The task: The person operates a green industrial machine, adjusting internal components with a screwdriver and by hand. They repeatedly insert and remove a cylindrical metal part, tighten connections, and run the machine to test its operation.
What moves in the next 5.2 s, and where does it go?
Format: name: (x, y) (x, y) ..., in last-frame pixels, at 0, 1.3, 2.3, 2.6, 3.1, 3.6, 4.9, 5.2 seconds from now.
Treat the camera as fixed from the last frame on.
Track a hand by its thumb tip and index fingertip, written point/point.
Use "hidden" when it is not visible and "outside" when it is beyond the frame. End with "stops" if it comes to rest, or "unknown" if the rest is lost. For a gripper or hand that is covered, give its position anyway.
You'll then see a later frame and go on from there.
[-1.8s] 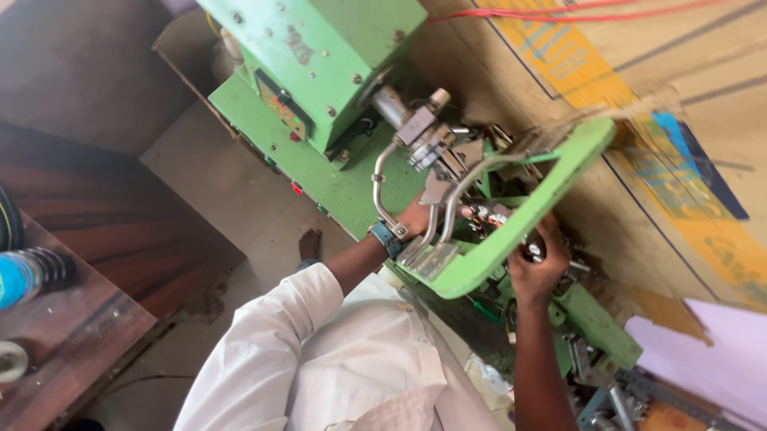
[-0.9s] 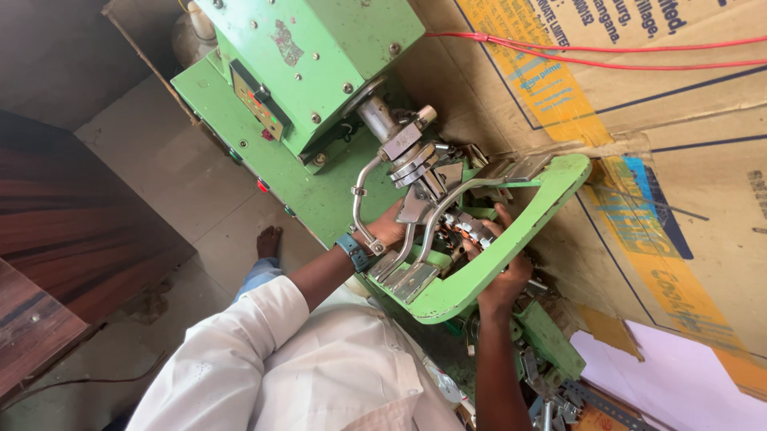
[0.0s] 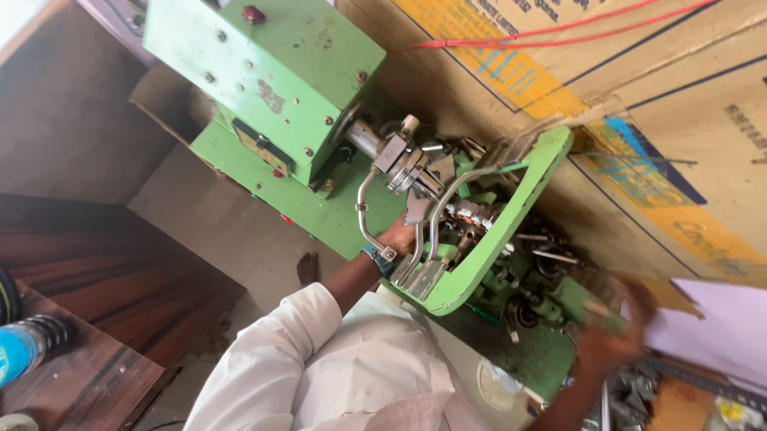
steel lever handle: (605, 405) (565, 403) (548, 385) (550, 384) (560, 394) (575, 392) (572, 394) (575, 399)
left hand: (439, 197)/(442, 203) (343, 223)/(349, 216) (422, 380)/(430, 373) (486, 266)/(520, 262) (483, 257)/(489, 249) (522, 261)/(520, 261) (387, 260)/(386, 251) (403, 261)/(401, 250)
right hand: (594, 293)/(615, 280) (572, 413)/(541, 407) (526, 390)/(519, 396) (524, 390)/(521, 392) (539, 400)/(548, 406) (560, 405)/(551, 403) (576, 409)/(547, 403) (578, 417)/(555, 414)

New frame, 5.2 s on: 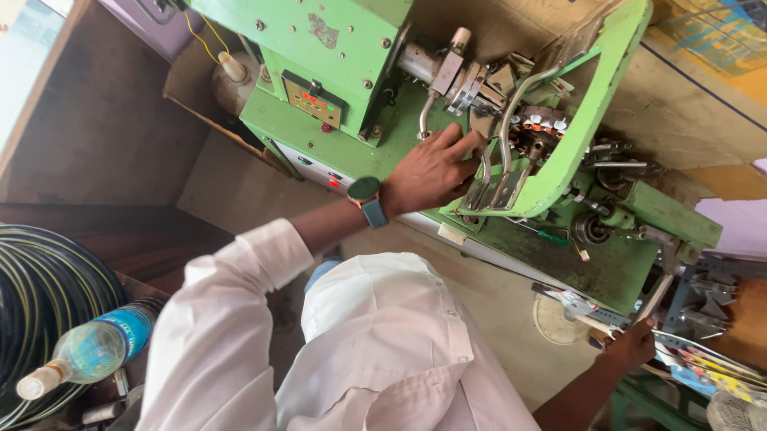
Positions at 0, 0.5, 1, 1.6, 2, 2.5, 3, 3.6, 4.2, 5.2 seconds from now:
steel winding head with curved arm: (447, 74) (447, 74) (447, 74) (447, 74) (447, 74) (447, 74) (447, 74) (472, 82) (447, 74) (435, 76)
left hand: (470, 183)/(466, 173) (494, 156)/(496, 148) (497, 163)/(495, 156) (495, 163)/(494, 158) (494, 166)/(496, 156) (497, 165)/(495, 161) (498, 170)/(499, 161) (521, 25)/(509, 17) (456, 168)/(447, 162) (445, 219)/(459, 183)
right hand: (658, 317)/(632, 319) (595, 207)/(609, 198) (519, 168)/(528, 142) (522, 178)/(520, 160) (518, 170)/(520, 156) (533, 169)/(531, 150) (528, 171)/(529, 156) (609, 143)/(608, 147) (583, 176)/(587, 179) (507, 214)/(503, 214)

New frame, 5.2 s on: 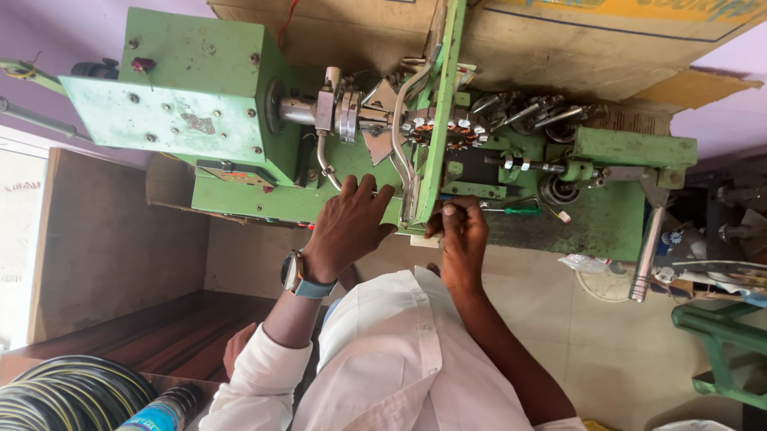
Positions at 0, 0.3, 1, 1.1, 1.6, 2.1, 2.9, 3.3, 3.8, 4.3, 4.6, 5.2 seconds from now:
copper-wound stator: (443, 126) (443, 126) (443, 126) (443, 126) (443, 126) (443, 126) (445, 121) (446, 119) (445, 119) (448, 121) (446, 118) (450, 111)
left hand: (391, 231)/(388, 194) (391, 228)/(388, 194) (393, 198)/(388, 165) (384, 188)/(380, 160) (378, 36)/(372, 29) (377, 192)/(365, 174) (355, 221)/(351, 201) (330, 237)/(301, 228) (325, 229)/(300, 217) (348, 256)/(345, 243) (344, 273)/(342, 263) (398, 269)/(405, 252)
right hand: (447, 206)/(445, 206) (443, 210)/(440, 209) (453, 169)/(457, 170) (439, 154)/(451, 153) (442, 139)/(447, 132) (502, 66)/(494, 77) (475, 70)/(479, 92) (475, 66)/(464, 79) (472, 64)/(464, 84) (469, 71)/(451, 90) (468, 69)/(453, 86) (463, 62)/(452, 80)

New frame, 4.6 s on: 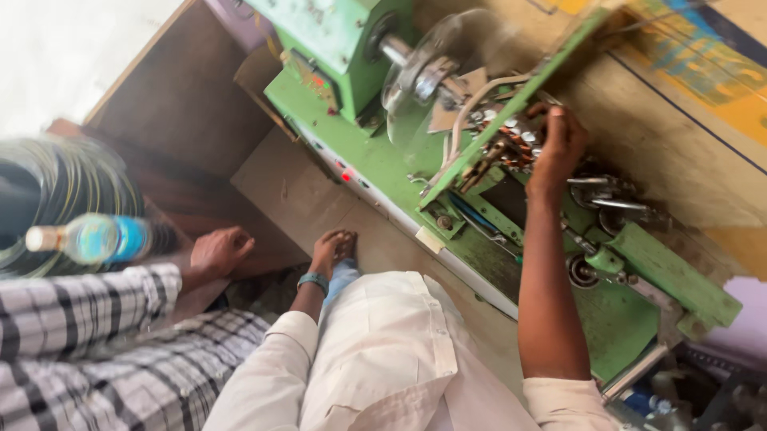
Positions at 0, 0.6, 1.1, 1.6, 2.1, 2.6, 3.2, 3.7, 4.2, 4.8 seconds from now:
copper-wound stator: (509, 135) (517, 133) (516, 135) (514, 135) (513, 130) (519, 122) (531, 111) (520, 118) (515, 118) (516, 126)
left hand: (344, 230)/(348, 222) (389, 251)/(404, 244) (508, 387)/(520, 399) (413, 270)/(419, 265) (358, 263)/(364, 256) (326, 253)/(354, 213) (305, 241)/(315, 224) (325, 240)/(340, 234) (341, 247)/(353, 246) (350, 310)/(346, 311)
right hand: (556, 109)/(535, 118) (557, 102)/(538, 113) (556, 100)/(539, 108) (553, 98)/(530, 111) (557, 102)/(539, 111) (551, 88)/(539, 87) (565, 75)/(564, 66) (552, 81)/(535, 83) (545, 82)/(534, 89) (547, 91)/(534, 95)

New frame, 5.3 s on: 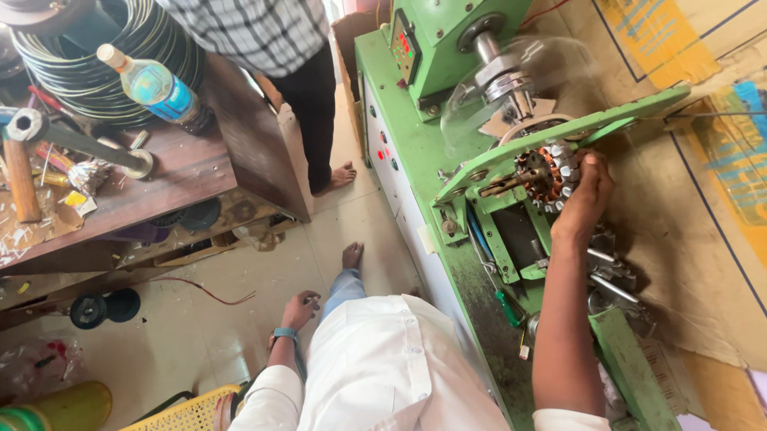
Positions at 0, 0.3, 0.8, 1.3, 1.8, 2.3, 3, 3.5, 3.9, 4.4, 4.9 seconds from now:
left hand: (322, 291)/(324, 289) (326, 282)/(328, 279) (321, 288)/(324, 286) (323, 283)/(326, 281) (322, 283)/(325, 282) (320, 281)/(323, 280) (324, 267)/(328, 266) (328, 217)/(332, 218) (338, 206)/(343, 206) (336, 208)/(339, 208) (332, 208)/(338, 208)
right hand: (590, 160)/(576, 158) (591, 159)/(573, 161) (591, 161)/(574, 161) (591, 156)/(574, 156) (592, 155)/(576, 155) (589, 156)/(572, 157) (578, 163)/(561, 162) (597, 177)/(583, 175) (613, 199)/(608, 193) (613, 193)/(613, 192) (608, 193)/(594, 183)

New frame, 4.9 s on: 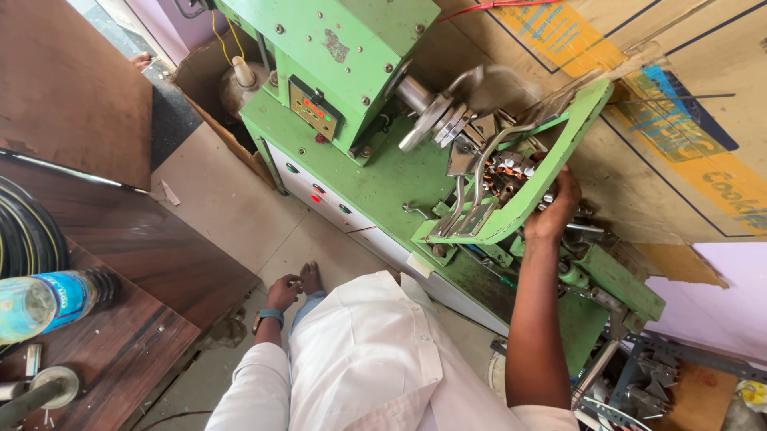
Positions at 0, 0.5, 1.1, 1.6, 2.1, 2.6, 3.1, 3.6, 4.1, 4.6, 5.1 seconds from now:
copper-wound stator: (518, 180) (518, 185) (518, 185) (518, 185) (518, 185) (518, 185) (518, 185) (518, 185) (514, 198) (520, 197) (525, 194)
steel lever handle: (594, 374) (594, 374) (594, 374) (591, 373) (622, 371) (650, 372) (686, 374) stops
green-handled screwdriver: (501, 284) (501, 284) (501, 284) (501, 284) (501, 284) (501, 284) (501, 284) (501, 284) (506, 293) (561, 250) (555, 239)
left hand: (304, 276)/(307, 272) (265, 266)/(258, 262) (398, 141)/(400, 134) (545, 90)/(513, 91) (431, 244)/(455, 207) (432, 243)/(453, 211) (421, 227)/(458, 199) (480, 180)/(509, 157) (513, 202)/(545, 182) (532, 207)/(559, 185) (538, 208)/(560, 186)
right hand: (562, 168)/(545, 162) (646, 226)/(632, 225) (706, 391)/(691, 386) (620, 371)/(611, 373) (594, 352)/(591, 354) (683, 281)/(700, 280) (536, 210)/(540, 201) (528, 268)/(525, 265) (492, 294)/(500, 281) (550, 246)/(558, 237) (541, 232)/(553, 221)

